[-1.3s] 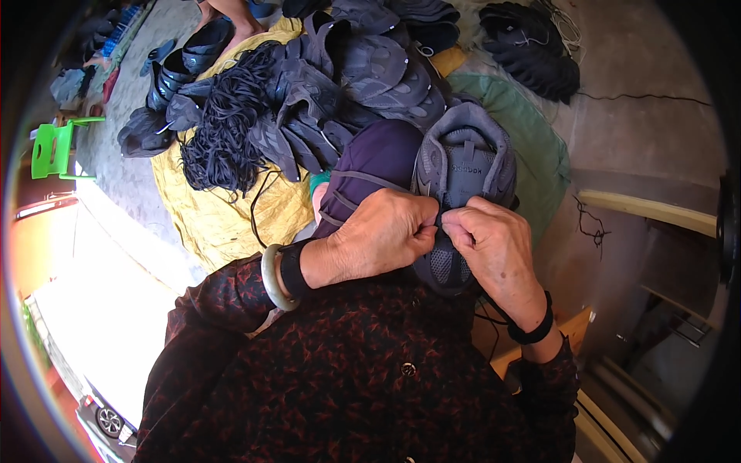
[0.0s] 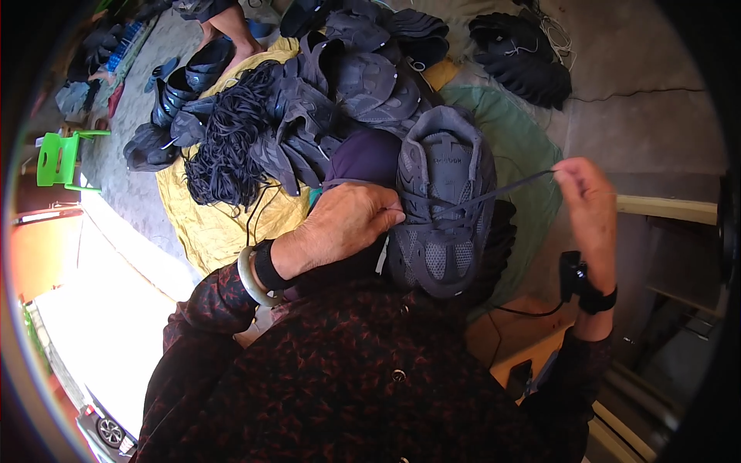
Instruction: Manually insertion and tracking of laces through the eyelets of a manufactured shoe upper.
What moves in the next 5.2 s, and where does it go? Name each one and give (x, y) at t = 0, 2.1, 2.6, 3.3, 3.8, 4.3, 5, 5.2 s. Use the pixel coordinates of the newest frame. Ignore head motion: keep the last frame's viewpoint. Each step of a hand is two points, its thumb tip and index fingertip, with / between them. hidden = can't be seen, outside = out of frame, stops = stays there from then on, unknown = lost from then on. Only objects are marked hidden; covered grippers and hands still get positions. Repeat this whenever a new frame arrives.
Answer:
dark gray shoe upper: (445, 199) (433, 208) (444, 202) (450, 200) (460, 203) (466, 202) stops
dark flat shoelace: (457, 208) (450, 232) (439, 219) (445, 218) (459, 220) (462, 220) stops
left hand: (397, 218)/(391, 215) (402, 211)/(416, 182) (366, 222)/(360, 219) (413, 193)/(425, 183) (441, 207)/(451, 196) (450, 214)/(457, 204) stops
right hand: (561, 173)/(559, 173) (691, 192)/(692, 185) (553, 184)/(552, 167) (481, 221)/(480, 216) (481, 224)/(482, 221) (477, 222)/(488, 226) (473, 222)/(479, 223) (475, 221)/(482, 219)

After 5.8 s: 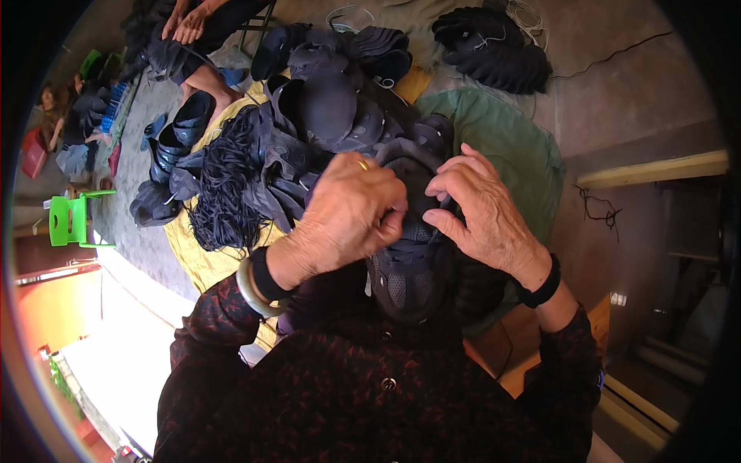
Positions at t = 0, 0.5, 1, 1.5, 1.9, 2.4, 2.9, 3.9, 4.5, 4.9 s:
dark gray shoe upper: (415, 226) (398, 232) (402, 226) (402, 227) (411, 226) stops
dark flat shoelace: (417, 243) (396, 239) (391, 221) (385, 226) (399, 238) (406, 242) (418, 238) (387, 237) (367, 226) (384, 228)
left hand: (390, 212)/(394, 209) (377, 221)/(376, 215) (315, 184)/(310, 183) (190, 186)/(190, 186) (313, 207)/(321, 197) (346, 224)/(345, 218) (364, 233)/(355, 228) (263, 202)/(268, 197) (194, 187)/(203, 200) (271, 165)/(272, 170)
right hand: (431, 215)/(437, 193) (404, 229)/(405, 217) (421, 206)/(416, 201) (434, 227)/(433, 222) (466, 259)/(461, 244) (468, 249)/(467, 238) (476, 217)/(472, 196) (436, 241)/(435, 222) (435, 237)/(434, 219) (436, 232)/(438, 218)

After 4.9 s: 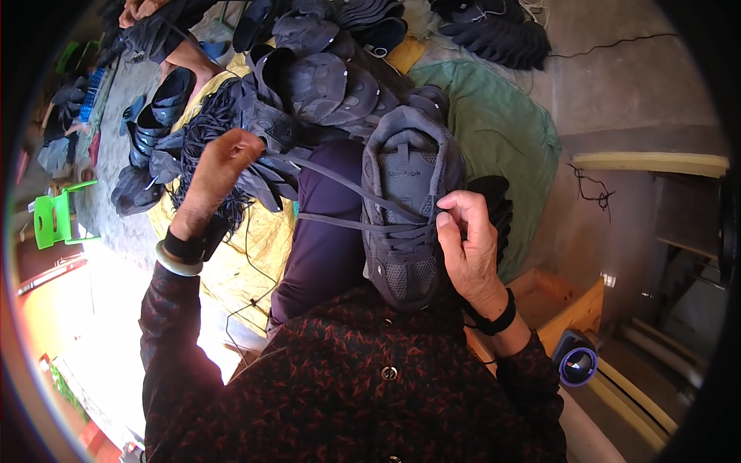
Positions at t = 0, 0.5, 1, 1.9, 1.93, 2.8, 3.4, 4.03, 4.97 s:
dark gray shoe upper: (410, 206) (411, 206) (423, 213) (436, 226) (437, 226) (410, 214) (406, 212) (390, 214) (404, 250)
dark flat shoelace: (382, 211) (398, 220) (417, 234) (431, 241) (431, 240) (395, 214) (405, 219) (350, 225) (344, 254)
left hand: (255, 144)/(255, 148) (353, 194)/(352, 177) (406, 222)/(415, 208) (418, 226)/(423, 214) (418, 226)/(420, 215) (334, 193)/(327, 181) (370, 222)/(365, 206) (324, 231)/(322, 225) (339, 282)/(333, 273)
right hand: (439, 215)/(443, 200) (436, 217)/(443, 199) (449, 188)/(442, 172) (448, 185)/(442, 176) (446, 185)/(440, 176) (436, 185)/(434, 176) (427, 200)/(426, 192) (384, 212)/(380, 207) (345, 254)/(329, 225)

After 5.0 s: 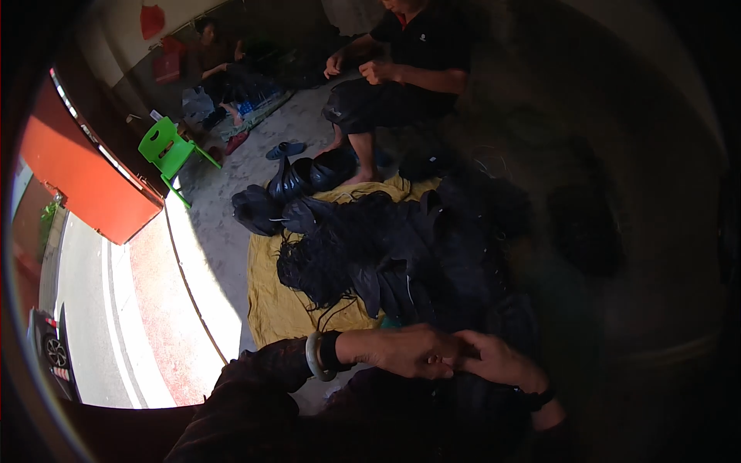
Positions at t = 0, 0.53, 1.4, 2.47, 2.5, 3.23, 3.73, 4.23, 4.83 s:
dark gray shoe upper: (492, 370) (501, 353) (499, 350) (495, 352) (495, 352) (494, 349) (494, 349) (497, 354) (490, 363)
dark flat shoelace: (454, 361) (487, 350) (486, 352) (483, 356) (483, 355) (485, 355) (485, 357) (506, 359) (499, 375)
left hand: (445, 376)/(442, 369) (396, 340)/(396, 335) (478, 352)/(490, 340) (473, 357)/(470, 356) (473, 357)/(470, 356) (484, 358)/(475, 353) (476, 357)/(470, 352) (467, 353)/(464, 347) (472, 354)/(459, 349)
right hand: (454, 361)/(448, 341) (558, 338)/(557, 337) (495, 352)/(498, 350) (496, 358)/(498, 353) (496, 358)/(498, 353) (495, 357)/(497, 353) (497, 359)/(500, 359) (673, 326)/(670, 317) unknown

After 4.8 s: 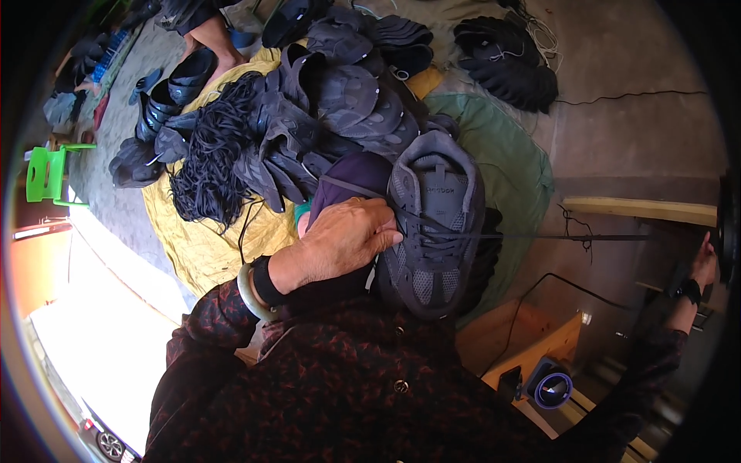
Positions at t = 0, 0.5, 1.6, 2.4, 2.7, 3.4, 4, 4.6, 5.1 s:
dark flat shoelace: (446, 236) (435, 225) (440, 244) (435, 240) (437, 240) (445, 237) (439, 239) stops
left hand: (401, 235)/(383, 231) (407, 240)/(406, 231) (407, 248)/(417, 240) (405, 235)/(402, 235) (412, 232)/(404, 236) (414, 237)/(406, 236) (414, 240)/(407, 236) (409, 244)/(404, 234) (383, 227)/(378, 212)
right hand: (712, 233)/(708, 228) (671, 193)/(669, 186) (462, 237)/(456, 230) (463, 240)/(455, 232) (464, 240)/(458, 231) (496, 237)/(494, 225) (467, 239)/(473, 234) (490, 230)/(490, 214) (493, 226)/(488, 219)

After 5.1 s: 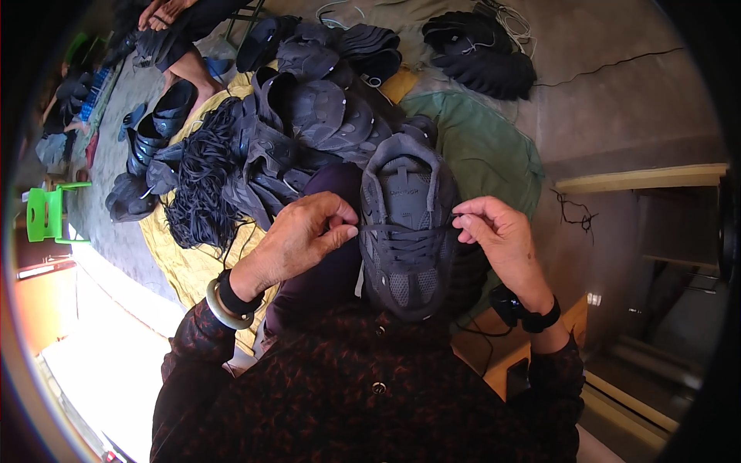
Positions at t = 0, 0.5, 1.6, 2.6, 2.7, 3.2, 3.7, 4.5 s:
dark gray shoe upper: (406, 225) (406, 226) (419, 231) (421, 229) (421, 229) (409, 227) (404, 226) (401, 226)
dark flat shoelace: (405, 235) (399, 236) (430, 228) (420, 238) (419, 237) (391, 222) (395, 226) (397, 236)
left hand: (352, 234)/(345, 221) (323, 208)/(319, 206) (421, 224)/(425, 215) (412, 231)/(418, 225) (410, 230)/(415, 226) (336, 195)/(338, 196) (380, 216)/(376, 215) (402, 198)/(396, 169)
right hand: (462, 219)/(457, 213) (445, 237)/(451, 230) (444, 232)/(445, 232) (431, 242)/(438, 159) (430, 246)/(426, 167) (430, 205)/(427, 177) (403, 223)/(403, 213) (433, 229)/(431, 219)

